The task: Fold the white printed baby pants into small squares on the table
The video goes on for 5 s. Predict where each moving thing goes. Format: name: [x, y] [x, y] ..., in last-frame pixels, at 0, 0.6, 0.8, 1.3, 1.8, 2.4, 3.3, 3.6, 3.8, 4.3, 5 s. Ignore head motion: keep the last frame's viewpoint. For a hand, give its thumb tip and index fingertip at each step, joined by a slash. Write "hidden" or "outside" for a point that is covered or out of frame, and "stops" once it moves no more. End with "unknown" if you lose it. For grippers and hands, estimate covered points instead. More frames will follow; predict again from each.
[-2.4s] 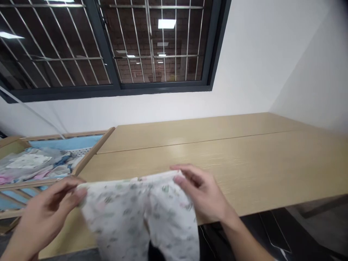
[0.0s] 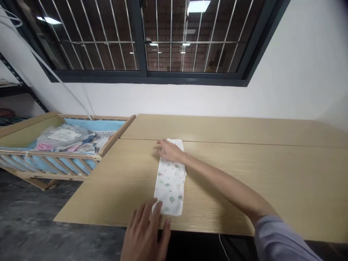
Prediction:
white printed baby pants: [170, 178] [170, 178] [170, 178] [170, 178] [183, 184] [177, 162] [177, 163] [177, 162] [182, 167] [182, 156] [183, 157]
left hand: [164, 218]/[162, 207] [174, 228]/[169, 211] [173, 228]/[170, 211] [168, 225]/[168, 210] [168, 224]/[179, 220] [172, 148]/[172, 145] [180, 187]/[179, 180] [167, 178]/[168, 177] [170, 180]/[170, 185] [173, 149]/[171, 150] [182, 162]/[175, 149]
right hand: [157, 151]/[157, 145] [165, 173]/[159, 161] [169, 153]/[165, 144] [177, 188]/[169, 181] [202, 229]/[187, 217] [183, 146]/[180, 143] [175, 152]/[170, 143] [187, 181]/[183, 174] [197, 183]/[192, 182] [193, 149]/[190, 147] [190, 159]/[188, 149]

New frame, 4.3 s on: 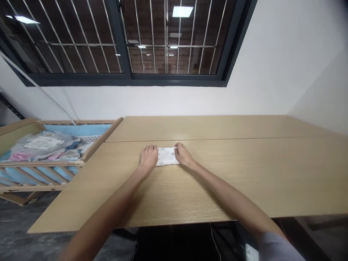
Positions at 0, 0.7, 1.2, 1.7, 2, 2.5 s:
left hand: [157, 150]/[156, 150] [166, 161]/[160, 149] [162, 163]/[165, 156] [164, 161]/[160, 163] [168, 164]/[163, 164] [177, 177]/[171, 170]
right hand: [177, 148]/[175, 146] [173, 158]/[172, 149] [175, 162]/[171, 151] [166, 151]/[167, 142] [164, 152]/[161, 144] [168, 156]/[161, 150]

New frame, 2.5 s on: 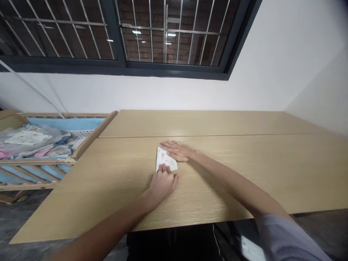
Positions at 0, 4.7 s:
white printed baby pants: [166, 159] [163, 168]
left hand: [176, 175]/[169, 168] [152, 134]/[153, 134]

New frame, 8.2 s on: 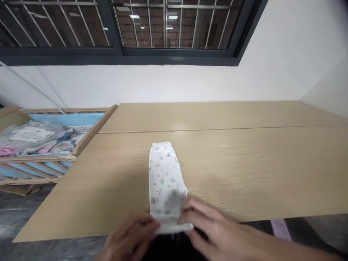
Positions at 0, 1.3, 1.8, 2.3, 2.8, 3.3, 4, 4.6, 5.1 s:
white printed baby pants: [166, 187] [165, 162] [165, 162] [163, 161] [161, 151] [161, 148] [162, 150] [165, 143] [169, 158]
left hand: [148, 234]/[163, 227] [173, 194]/[165, 178] [167, 192]/[164, 179] [152, 184]/[155, 179] [150, 149]/[151, 150] [159, 145]/[154, 136] [163, 157]/[157, 141] [155, 147]/[156, 144] [164, 161]/[158, 152]
right hand: [188, 230]/[174, 227] [158, 169]/[149, 159] [163, 149]/[157, 140] [174, 176]/[166, 160] [172, 146]/[168, 148] [165, 144]/[161, 138] [167, 153]/[166, 139] [173, 142]/[173, 131] [169, 146]/[170, 140]

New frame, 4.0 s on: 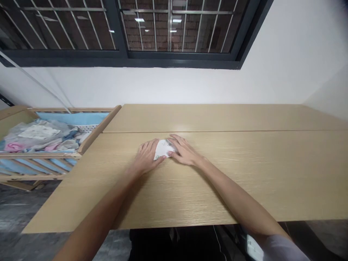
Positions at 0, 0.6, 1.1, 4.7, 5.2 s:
white printed baby pants: [163, 149] [166, 143] [170, 158] [95, 257] outside
left hand: [164, 156]/[159, 141] [157, 147]/[157, 143] [165, 160]/[159, 152] unknown
right hand: [168, 153]/[167, 139] [175, 142]/[175, 131] [170, 146]/[172, 140] [117, 252]/[102, 246] outside

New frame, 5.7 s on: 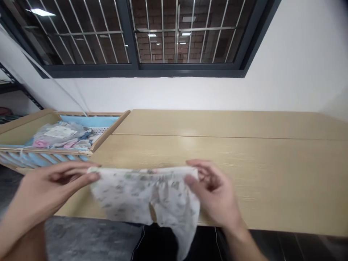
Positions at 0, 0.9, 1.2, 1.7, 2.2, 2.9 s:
white printed baby pants: [150, 197] [175, 171] [175, 169] [170, 169] [159, 176] [156, 168]
left hand: [107, 163]/[99, 163] [171, 140]/[168, 138] [219, 208]/[204, 204] [188, 199]/[185, 209] [141, 199]/[138, 218] [157, 225]/[154, 206]
right hand: [184, 178]/[183, 166] [190, 140]/[190, 138] [190, 140]/[191, 140] [183, 133]/[183, 128] [160, 135]/[160, 131] [142, 201]/[134, 183]

